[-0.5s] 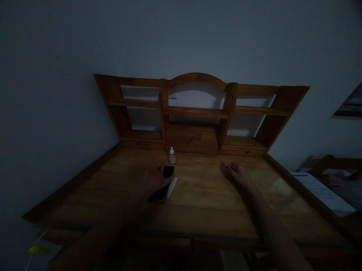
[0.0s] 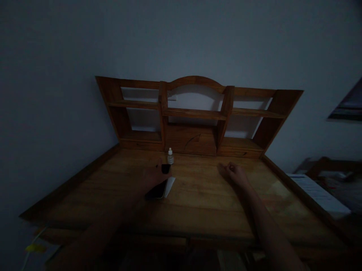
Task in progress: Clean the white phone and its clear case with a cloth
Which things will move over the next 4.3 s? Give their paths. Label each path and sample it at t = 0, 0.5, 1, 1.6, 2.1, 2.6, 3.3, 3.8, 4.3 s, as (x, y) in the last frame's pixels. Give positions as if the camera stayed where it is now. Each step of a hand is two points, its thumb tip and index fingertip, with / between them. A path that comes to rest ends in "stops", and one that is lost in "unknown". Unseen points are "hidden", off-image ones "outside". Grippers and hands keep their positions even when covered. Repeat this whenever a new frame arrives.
white phone with black screen: (159, 179) (157, 172) (198, 177) (200, 173) (199, 175) (200, 176) (198, 178) stops
clear phone case: (160, 181) (158, 174) (198, 179) (200, 174) (199, 177) (200, 178) (198, 179) stops
right hand: (225, 167)/(227, 171) (225, 167)/(228, 171) (211, 155)/(204, 165) (210, 156)/(200, 160) (208, 156)/(196, 161) (208, 156)/(195, 161) (206, 157)/(196, 163) stops

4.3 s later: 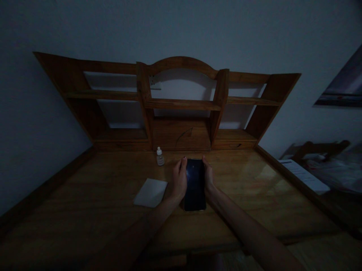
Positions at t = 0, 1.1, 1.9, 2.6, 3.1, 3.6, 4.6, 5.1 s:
left hand: (186, 158)/(190, 166) (186, 158)/(191, 162) (186, 158)/(191, 162) (184, 158)/(189, 164) (183, 157)/(189, 162) (196, 158)/(197, 153) (199, 164)/(197, 159) (200, 163)/(198, 156)
right hand: (204, 156)/(192, 164) (206, 155)/(192, 160) (201, 155)/(192, 164) (197, 156)/(194, 166) (198, 156)/(193, 165) (196, 156)/(191, 160) (191, 162)/(189, 159) unknown

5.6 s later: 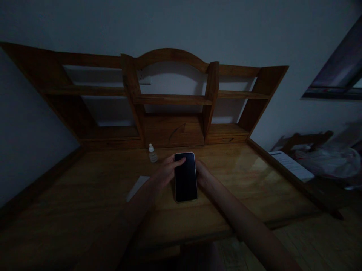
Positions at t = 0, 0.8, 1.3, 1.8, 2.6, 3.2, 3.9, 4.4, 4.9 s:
white phone with black screen: (186, 176) (180, 174) (178, 171) (178, 169) (178, 167) (179, 167) (208, 177) stops
clear phone case: (186, 178) (181, 181) (180, 187) (178, 189) stops
left hand: (187, 158)/(187, 156) (182, 153)/(181, 152) (179, 151)/(179, 150) (177, 150)/(176, 149) (175, 149)/(174, 150) (176, 149)/(175, 149) (175, 169)/(175, 161) (172, 170)/(175, 169) (172, 171)/(177, 167)

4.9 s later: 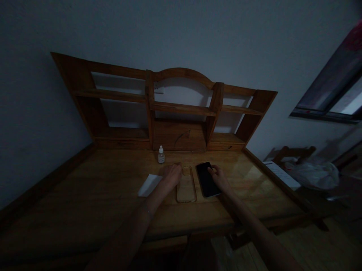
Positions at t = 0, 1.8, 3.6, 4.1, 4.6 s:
clear phone case: (186, 184) (186, 184) (188, 180) (188, 179) (187, 173)
white cleaning cloth: (150, 185) (159, 185) (207, 158) stops
left hand: (178, 171)/(181, 169) (162, 175)/(160, 174) (182, 162)/(182, 162) (185, 168)/(185, 162) (185, 161)/(186, 157)
right hand: (208, 167)/(207, 167) (210, 168)/(209, 165) (209, 155)/(206, 157) stops

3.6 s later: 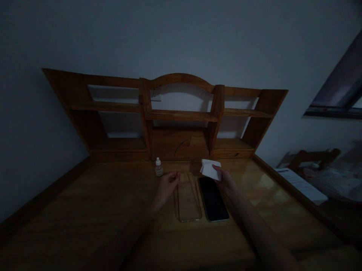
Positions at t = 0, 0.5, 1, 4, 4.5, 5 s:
clear phone case: (188, 197) (188, 197) (187, 190) hidden (184, 189) (183, 188)
white cleaning cloth: (210, 169) (211, 169) (212, 169) (186, 175) (183, 181) (182, 187)
left hand: (181, 175)/(182, 174) (185, 183)/(185, 175) (184, 175)/(186, 169) unknown
right hand: (213, 166)/(209, 167) (213, 166)/(209, 166) (214, 165)/(208, 164) (188, 188)/(179, 174) (185, 194)/(176, 180) (185, 200)/(173, 189)

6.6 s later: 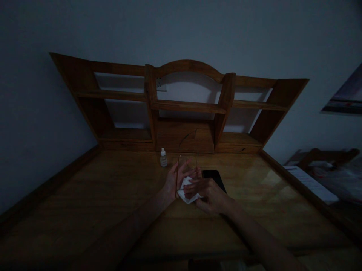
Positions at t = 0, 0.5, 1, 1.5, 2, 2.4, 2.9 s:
white cleaning cloth: (189, 190) (189, 186) (189, 180) (192, 172) (192, 169) (190, 171) (187, 181)
right hand: (196, 201)/(187, 202) (196, 198)/(186, 194) (196, 194)/(185, 184) (196, 186)/(187, 172) (196, 182)/(187, 167) (193, 185)/(184, 170) (191, 196)/(180, 183)

